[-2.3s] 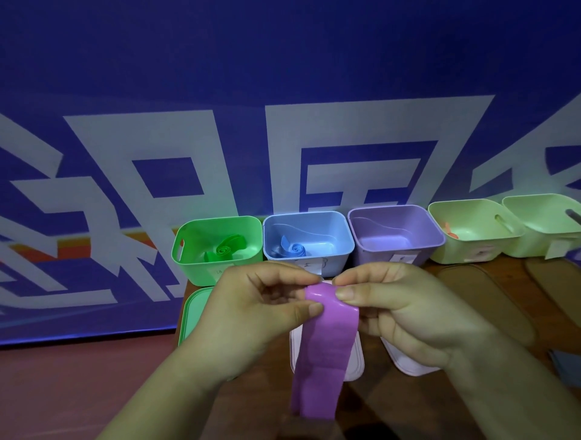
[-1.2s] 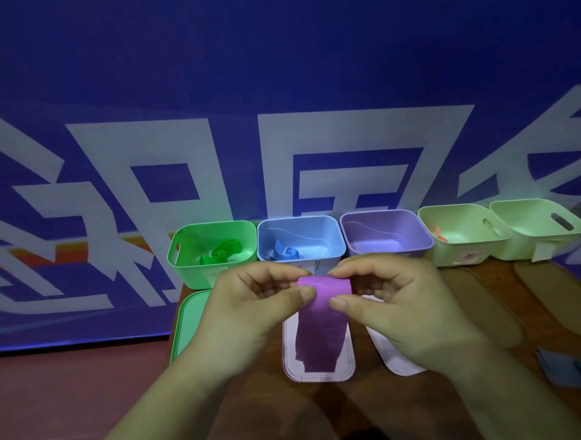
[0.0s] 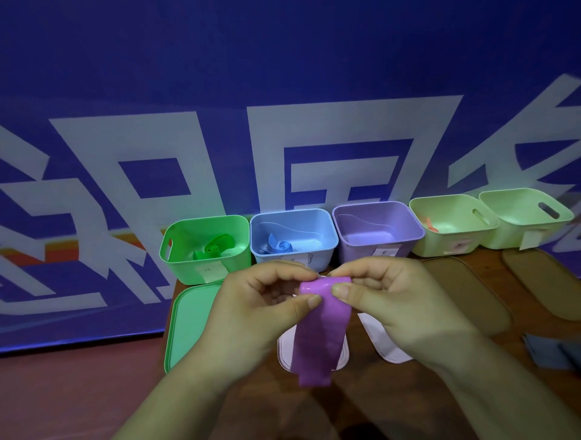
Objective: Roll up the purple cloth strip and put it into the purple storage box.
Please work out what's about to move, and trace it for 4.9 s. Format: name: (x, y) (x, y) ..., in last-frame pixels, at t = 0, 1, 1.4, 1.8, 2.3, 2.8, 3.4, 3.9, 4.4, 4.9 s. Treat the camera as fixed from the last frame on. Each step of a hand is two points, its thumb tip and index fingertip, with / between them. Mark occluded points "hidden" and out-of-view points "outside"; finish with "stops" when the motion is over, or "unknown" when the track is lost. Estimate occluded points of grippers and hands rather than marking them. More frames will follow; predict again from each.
purple cloth strip: (321, 331) (333, 341) (339, 328) (338, 340) (328, 322) (320, 318) (317, 314) (315, 310) (322, 307) (316, 311)
left hand: (318, 305)/(317, 277) (322, 294)/(327, 273) (337, 307)/(334, 267) (335, 305)/(336, 272) (324, 280)/(320, 256) (318, 295)/(316, 257) (317, 289)/(311, 253) (314, 279)/(310, 249) (315, 289)/(312, 241) (306, 285)/(310, 251)
right hand: (333, 291)/(328, 276) (333, 304)/(336, 275) (351, 296)/(342, 276) (349, 287)/(339, 282) (332, 302)/(334, 264) (329, 286)/(332, 259) (332, 276)/(325, 257) (327, 285)/(324, 257) (338, 267)/(326, 257) (323, 276)/(328, 253)

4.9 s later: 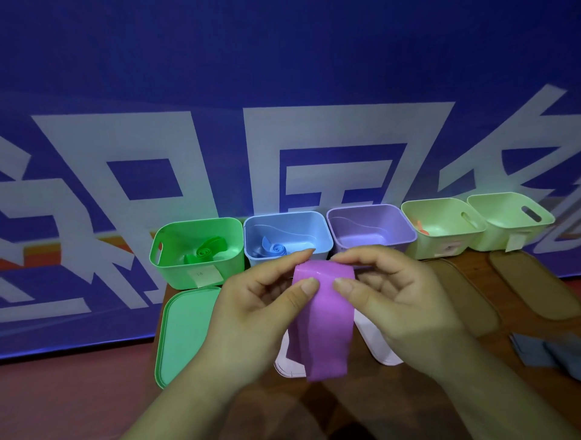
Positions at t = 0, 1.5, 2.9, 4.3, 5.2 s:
purple cloth strip: (324, 319) (324, 307) (339, 327) (474, 281) (461, 262)
left hand: (313, 293)/(316, 258) (310, 278)/(314, 244) (329, 296)/(329, 278) (466, 250)/(453, 242) (464, 239)/(443, 229)
right hand: (331, 283)/(335, 260) (336, 283)/(331, 254) (348, 287)/(337, 287) (480, 240)/(459, 254) (468, 235)/(449, 234)

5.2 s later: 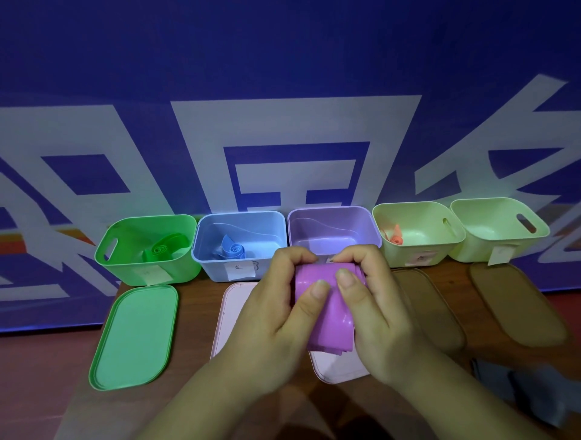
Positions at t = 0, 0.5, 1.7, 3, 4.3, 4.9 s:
purple cloth strip: (330, 307) (323, 299) (321, 286) (332, 289) (347, 273) (338, 234)
left hand: (327, 282)/(322, 263) (316, 278)/(314, 262) (316, 285)/(308, 251) (324, 292)/(324, 254) (344, 289)/(335, 255) (334, 240)/(336, 220)
right hand: (343, 273)/(333, 267) (331, 280)/(324, 262) (338, 281)/(334, 248) (352, 263)/(339, 252) (356, 273)/(351, 251) (365, 244)/(366, 231)

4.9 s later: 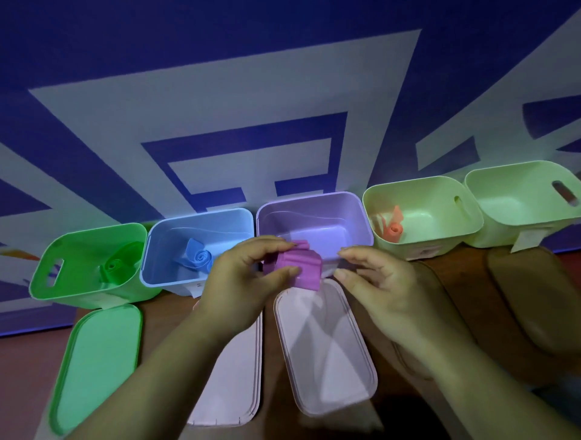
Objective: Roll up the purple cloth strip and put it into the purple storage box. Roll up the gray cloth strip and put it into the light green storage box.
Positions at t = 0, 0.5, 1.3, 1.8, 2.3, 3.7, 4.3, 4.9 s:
purple cloth strip: (298, 266) (312, 240) (307, 241) stops
left hand: (295, 271)/(294, 245) (316, 233)/(320, 231) (312, 244)/(312, 222) (318, 332)/(314, 286) outside/(428, 383) outside outside outside
right hand: (338, 273)/(340, 255) (340, 249)/(348, 228) (342, 255)/(350, 230) (366, 329)/(380, 283) outside/(523, 434) outside outside outside

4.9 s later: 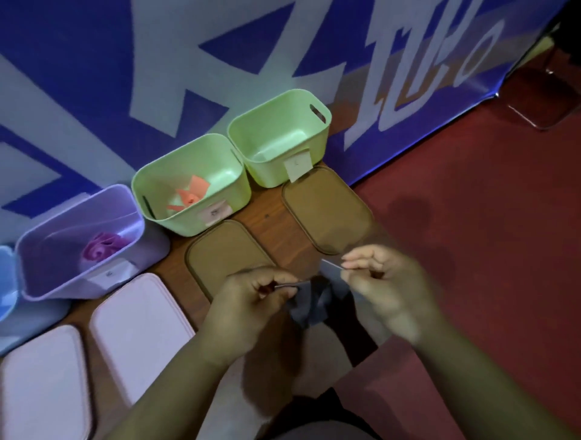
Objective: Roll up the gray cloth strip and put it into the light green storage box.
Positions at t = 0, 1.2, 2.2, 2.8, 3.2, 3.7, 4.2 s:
gray cloth strip: (300, 305) outside outside outside (225, 326) (357, 274) (368, 270)
gray cloth strip: (330, 283) hidden hidden outside hidden hidden hidden
gray cloth strip: hidden (391, 271) (391, 271) (391, 271) (391, 271) (375, 282) (376, 282)
left hand: (289, 290)/(298, 287) outside outside outside (218, 312)/(217, 308) (348, 266)/(360, 257) (357, 262)/(372, 255)
right hand: (342, 273)/(341, 260) outside outside (13, 420)/outside (271, 300)/(268, 295) (409, 278)/(415, 279) (416, 277)/(411, 267)

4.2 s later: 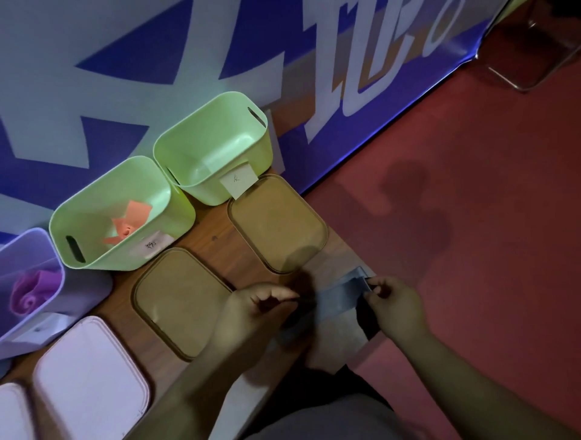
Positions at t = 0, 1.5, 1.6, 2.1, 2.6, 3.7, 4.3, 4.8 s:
gray cloth strip: (300, 316) outside outside outside outside (286, 319) (196, 397) outside
gray cloth strip: (338, 296) outside outside hidden hidden hidden hidden hidden
gray cloth strip: hidden (337, 306) (337, 306) (337, 306) (337, 306) (337, 294) (260, 324) outside
left hand: (290, 304)/(301, 300) outside outside outside outside (280, 305)/(281, 300) (193, 379)/(185, 374) outside
right hand: (371, 297)/(366, 286) outside outside outside outside (369, 280)/(369, 286) (263, 308)/(263, 307) outside

